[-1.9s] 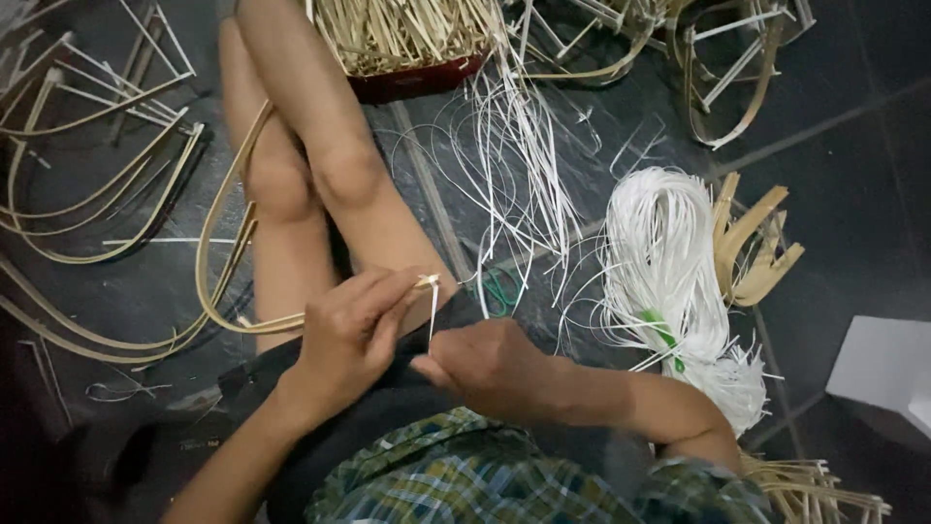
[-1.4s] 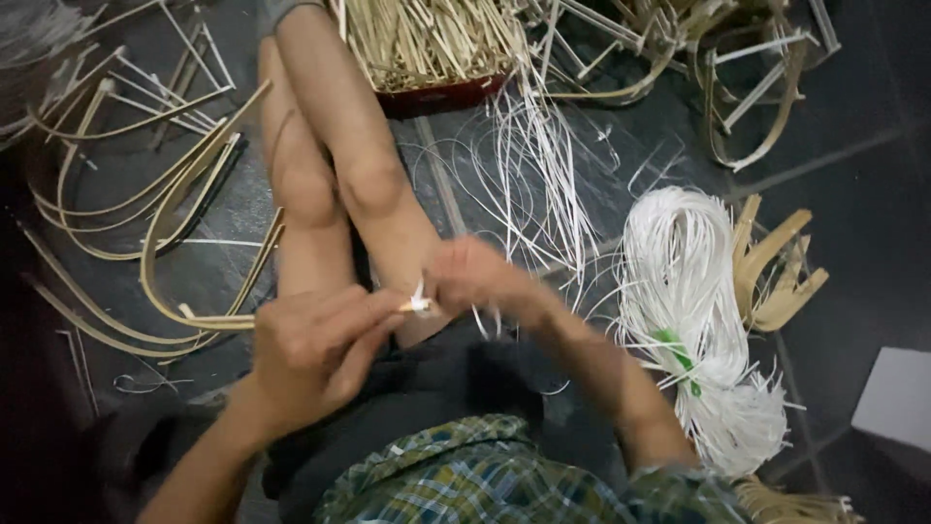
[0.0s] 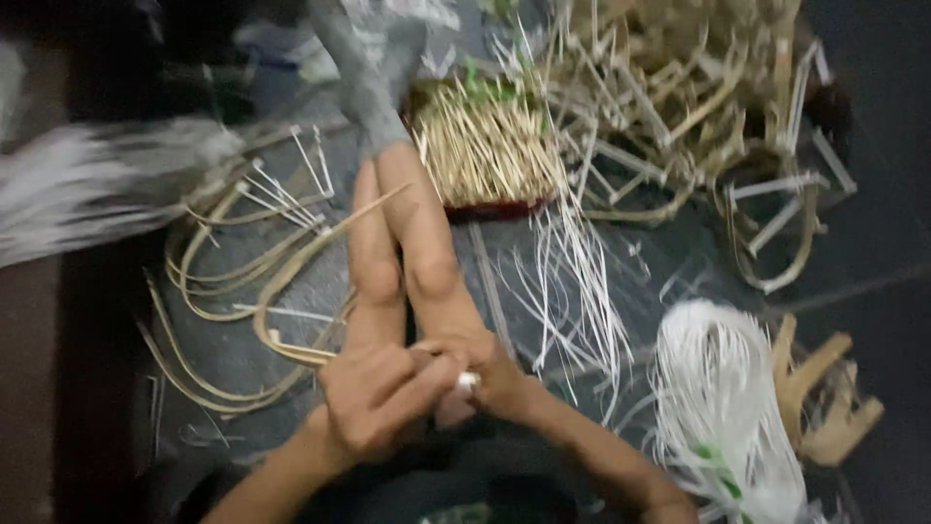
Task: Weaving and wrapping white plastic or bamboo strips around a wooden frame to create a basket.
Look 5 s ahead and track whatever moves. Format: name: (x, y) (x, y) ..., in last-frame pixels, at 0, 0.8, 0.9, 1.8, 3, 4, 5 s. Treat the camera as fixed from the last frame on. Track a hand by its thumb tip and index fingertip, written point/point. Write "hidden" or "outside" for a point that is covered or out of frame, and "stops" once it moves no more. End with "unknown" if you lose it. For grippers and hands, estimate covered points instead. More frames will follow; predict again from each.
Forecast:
curved bamboo frame with crossbar: (308, 354) (352, 353) (351, 353) (235, 246) (401, 260) (403, 261) (411, 269)
white plastic strip: (465, 383) (497, 379) (501, 388) (467, 279) (393, 320) (378, 328) (381, 330)
left hand: (441, 390)/(454, 360) (420, 419)/(430, 385) (423, 418)/(436, 384) (105, 238)/(105, 222) (395, 334)/(399, 319) (375, 338)/(382, 321) (372, 326)/(373, 307)
right hand: (436, 382)/(422, 352) (549, 386)/(551, 356) (562, 403)/(562, 372) unknown

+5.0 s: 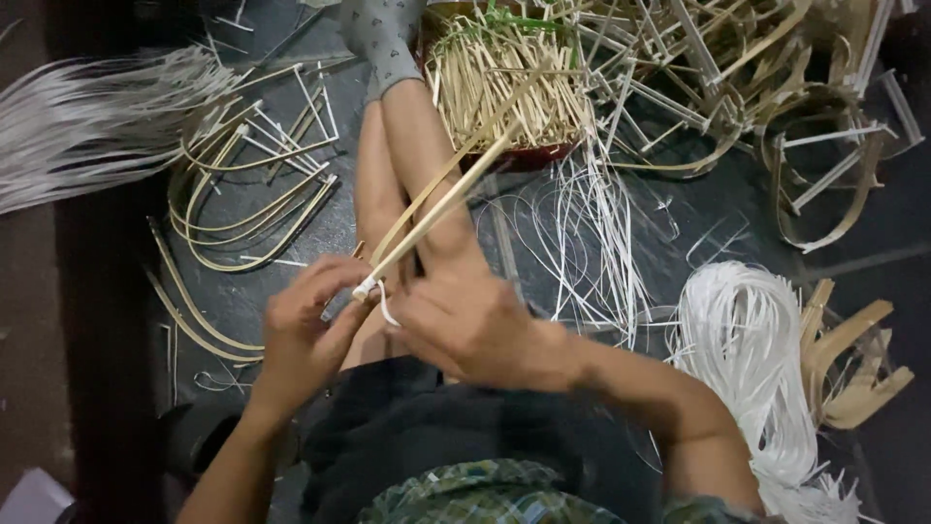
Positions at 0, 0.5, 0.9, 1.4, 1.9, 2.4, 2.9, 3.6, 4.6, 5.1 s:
curved bamboo frame with crossbar: (415, 233) (423, 196) (419, 244) (427, 213) (408, 206) (399, 213) (428, 232) (449, 210) (432, 251) (435, 253)
white plastic strip: (383, 301) (381, 265) (423, 289) (419, 262) (420, 265) (416, 240) (428, 243) (422, 291) (417, 348) (427, 348)
left hand: (373, 296)/(374, 275) (376, 308)/(378, 281) (357, 283)/(355, 266) (385, 278)/(382, 257) (407, 290)/(413, 263) (404, 286)/(404, 257) (357, 265)/(353, 248) (381, 251)/(379, 225) (364, 299)/(363, 279) (363, 301)/(363, 277)
right hand: (398, 330)/(398, 308) (386, 227)/(402, 221) (490, 237)/(477, 219) (431, 274)/(426, 248) (422, 268)/(432, 254) (416, 216)/(429, 215) (602, 153)/(606, 142) (453, 339)/(449, 317) (477, 395)/(469, 401) (474, 414)/(472, 418)

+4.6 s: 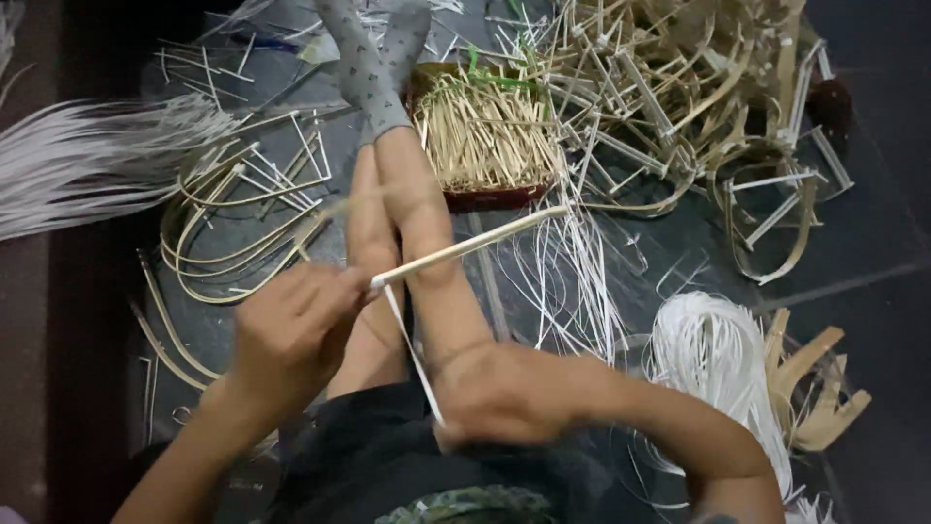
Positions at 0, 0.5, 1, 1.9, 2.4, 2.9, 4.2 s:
curved bamboo frame with crossbar: (429, 262) (431, 266) (433, 265) (410, 293) (414, 257) (465, 353) (418, 271)
white plastic strip: (413, 354) (422, 352) (434, 346) (475, 273) (478, 309) (446, 251) (392, 322)
left hand: (366, 305)/(366, 286) (364, 310)/(366, 286) (374, 307)/(374, 283) (364, 333)/(364, 313) (364, 298)/(359, 282) (382, 368)/(391, 339) (359, 319)/(366, 295)
right hand: (469, 402)/(461, 409) (467, 414)/(464, 421) (484, 383)/(484, 368) (555, 254)/(545, 270) (596, 318)/(584, 332) (493, 133)/(482, 152) (449, 357)/(435, 342)

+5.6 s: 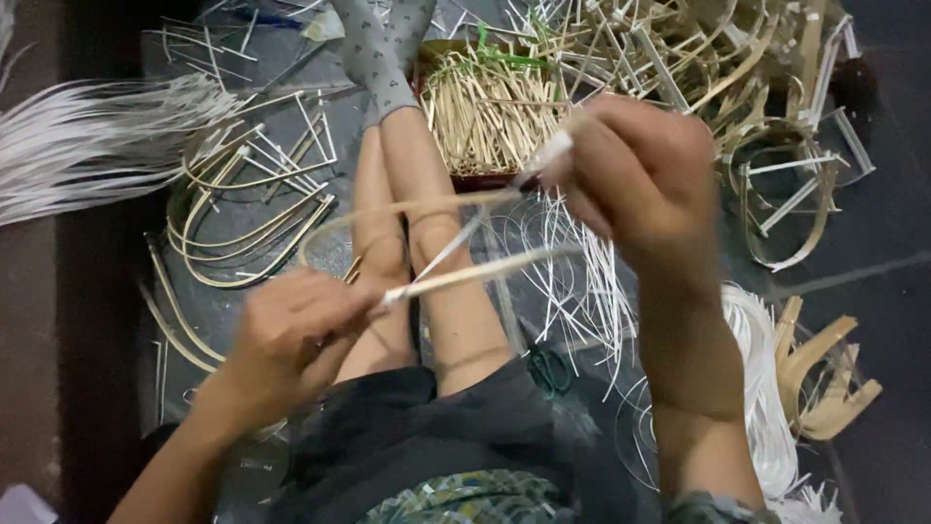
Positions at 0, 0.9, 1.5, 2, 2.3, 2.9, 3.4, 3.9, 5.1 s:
curved bamboo frame with crossbar: (444, 281) (394, 216) (421, 241) (438, 245) (479, 308) (422, 250) (305, 170) (429, 231) (386, 238)
white plastic strip: (458, 240) (401, 320) (425, 344) (439, 342) (458, 271) (399, 328) (481, 277) (410, 270) (362, 279)
left hand: (374, 325)/(376, 306) (342, 274)/(342, 253) (363, 291)/(367, 264) (380, 292)/(387, 267) (389, 350)/(408, 314) (354, 285)/(374, 251) (259, 210)/(261, 193) (374, 258)/(377, 245) (339, 279)/(344, 253)
right hand: (565, 141)/(552, 184) (472, 380)/(459, 378) (495, 416)/(492, 421) (489, 400)/(484, 402) (488, 239)/(485, 258) (433, 381)/(444, 412) (906, 407)/(899, 412) (435, 286)/(434, 250) (406, 321)/(398, 314)

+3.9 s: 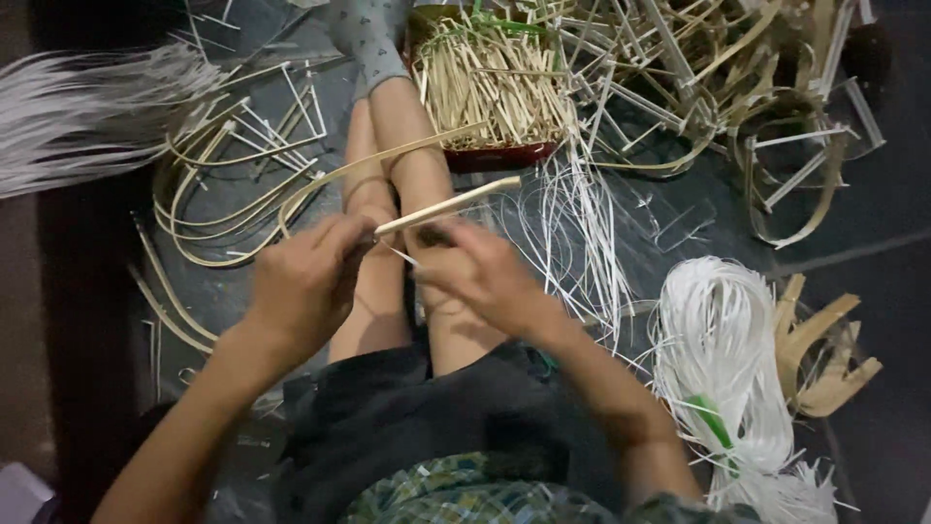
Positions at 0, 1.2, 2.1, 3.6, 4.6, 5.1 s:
curved bamboo frame with crossbar: (422, 215) (377, 224) (379, 258) (395, 272) (389, 265) (380, 250)
white plastic strip: (403, 256) (353, 266) (366, 245) (372, 216) (368, 210) (376, 279)
left hand: (365, 244)/(367, 231) (328, 267)/(333, 240) (336, 280)/(336, 261) (349, 281)/(346, 263) (340, 290)/(342, 263) (338, 279)/(343, 253)
right hand: (430, 272)/(428, 234) (401, 308)/(393, 300) (398, 220)/(406, 225) (396, 168)/(396, 174) (403, 182)/(403, 197) (405, 295)/(384, 262)

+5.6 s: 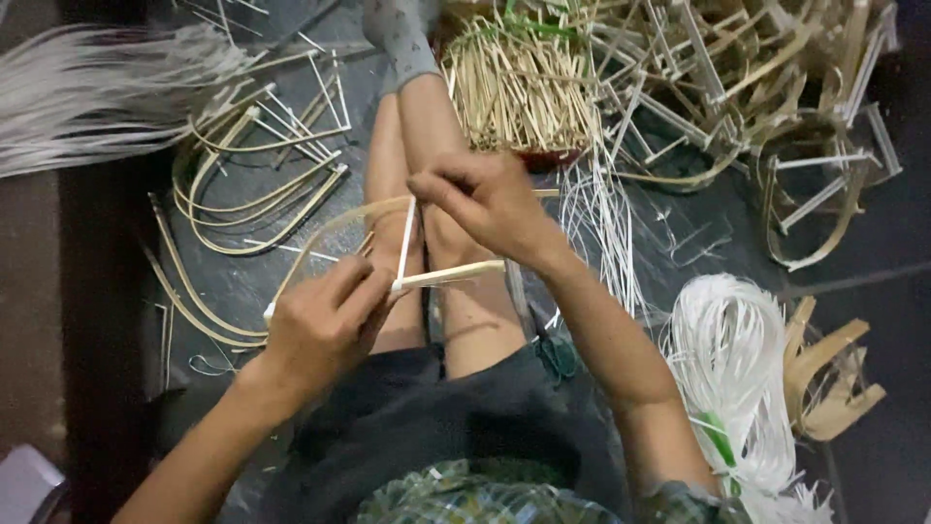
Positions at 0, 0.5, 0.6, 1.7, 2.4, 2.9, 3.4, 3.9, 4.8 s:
curved bamboo frame with crossbar: (415, 281) (418, 276) (407, 263) (407, 254) (396, 269) (401, 266) (397, 265) (394, 269) (405, 268)
white plastic strip: (407, 240) (413, 236) (405, 257) (408, 297) (416, 245) (410, 263) (411, 286) (411, 311) (427, 291)
right hand: (419, 200)/(424, 207) (429, 216)/(435, 214) (434, 244)/(434, 248) (439, 309)/(428, 311) (441, 233)/(438, 248) (442, 270)/(437, 273) (435, 285)/(438, 261) (428, 300)/(430, 317) (444, 305)/(431, 272)

